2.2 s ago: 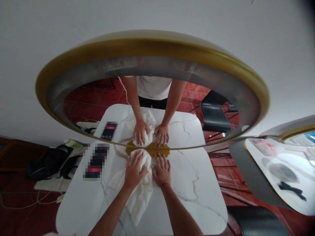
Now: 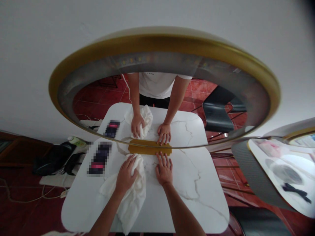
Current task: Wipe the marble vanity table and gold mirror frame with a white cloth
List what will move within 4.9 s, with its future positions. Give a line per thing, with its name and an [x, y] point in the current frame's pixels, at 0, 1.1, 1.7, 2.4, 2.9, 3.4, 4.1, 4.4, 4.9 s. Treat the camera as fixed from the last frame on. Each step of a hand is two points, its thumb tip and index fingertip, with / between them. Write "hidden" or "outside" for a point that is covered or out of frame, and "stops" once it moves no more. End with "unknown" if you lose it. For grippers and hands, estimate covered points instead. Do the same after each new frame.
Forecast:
white cloth: [130, 189] [130, 177] [131, 173] [143, 180] [162, 180] [165, 182] [183, 183] [183, 182] [176, 179]
left hand: [136, 169]/[138, 157] [130, 160]/[128, 149] [130, 154]/[130, 143] [141, 163]/[134, 154] [155, 163]/[153, 154] [141, 164]/[144, 153] stops

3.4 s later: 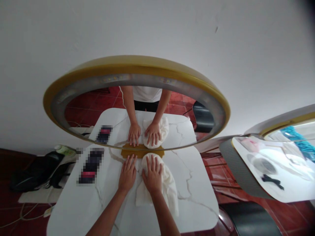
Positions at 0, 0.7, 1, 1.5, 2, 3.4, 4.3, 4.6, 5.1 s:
white cloth: [157, 184] [175, 183] [175, 182] [168, 179] [166, 175] [165, 180] [165, 180] [164, 184] [156, 182]
right hand: [144, 169]/[148, 157] [166, 168]/[165, 159] [168, 166]/[171, 155] [168, 162]/[171, 154] [162, 157]/[164, 149] [160, 164]/[163, 154] [160, 162]/[163, 153] [159, 168]/[161, 158] [148, 168]/[147, 158]

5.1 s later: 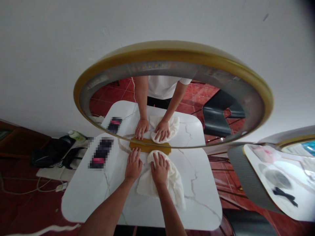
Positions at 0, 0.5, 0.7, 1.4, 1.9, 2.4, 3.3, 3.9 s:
white cloth: [162, 177] [161, 172] [171, 175] [157, 171] [167, 173] [166, 174] [169, 181] [161, 197]
left hand: [139, 160]/[141, 149] [139, 160]/[141, 150] [138, 160]/[141, 150] [140, 160]/[141, 150] [139, 160]/[140, 150] [137, 159]/[134, 148] [137, 159]/[134, 149] [127, 175]/[130, 163]
right hand: [154, 163]/[155, 153] [153, 159]/[152, 151] [165, 160]/[165, 151] [147, 158]/[146, 150] [160, 159]/[159, 151] [156, 161]/[158, 151] [159, 165]/[161, 155] [147, 185]/[151, 168]

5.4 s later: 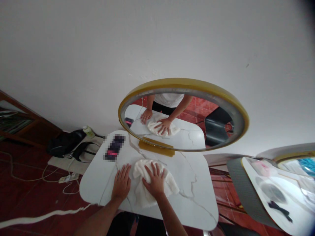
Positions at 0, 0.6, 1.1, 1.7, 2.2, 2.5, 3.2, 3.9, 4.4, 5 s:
white cloth: [154, 182] [154, 174] [152, 188] [155, 174] [153, 193] [157, 193] [171, 199] [196, 193] [196, 165] [203, 199]
left hand: [128, 178]/[131, 166] [128, 178]/[131, 166] [129, 178]/[132, 166] [128, 178]/[131, 166] [128, 178]/[131, 166] [128, 178]/[131, 166] [146, 185]/[150, 174] [172, 186]/[176, 176] unknown
right hand: [144, 178]/[147, 166] [146, 171]/[149, 159] [143, 184]/[144, 171] [146, 171]/[150, 160] [145, 187]/[149, 174] [149, 189]/[153, 176] [163, 192]/[167, 178] [187, 186]/[191, 175] [189, 157]/[192, 151] [193, 193]/[196, 181]

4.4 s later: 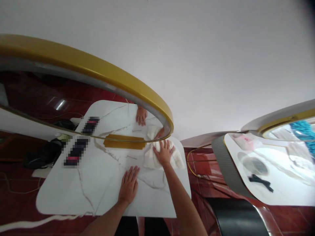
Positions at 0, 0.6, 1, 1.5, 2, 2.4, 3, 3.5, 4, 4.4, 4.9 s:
white cloth: [163, 155] [166, 192] [169, 178] [173, 184] [173, 164] [173, 165] [175, 201] [152, 202] [99, 194] [92, 171] [90, 177]
right hand: [155, 148]/[160, 140] [157, 186]/[160, 173] [161, 174]/[165, 162] [165, 188]/[174, 172] [172, 165]/[178, 152] [175, 165]/[180, 153] [176, 212]/[182, 195] [148, 210]/[152, 191] [94, 211]/[103, 181] [89, 187]/[98, 164] [91, 191]/[96, 165]

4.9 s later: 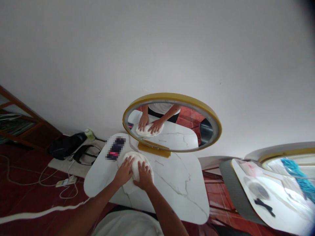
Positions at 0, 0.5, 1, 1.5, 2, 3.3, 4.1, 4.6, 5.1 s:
white cloth: [135, 170] [127, 186] [120, 185] [146, 191] [148, 173] hidden [201, 104] [209, 112] [220, 136]
left hand: [130, 169]/[135, 158] [120, 191]/[121, 176] [113, 189]/[113, 175] [139, 196]/[141, 180] [142, 173]/[145, 162] [174, 97]/[177, 86] [171, 93]/[167, 98] stops
right hand: [135, 182]/[140, 162] [124, 202]/[128, 177] [117, 200]/[121, 176] [145, 205]/[148, 185] [149, 183]/[151, 167] unknown

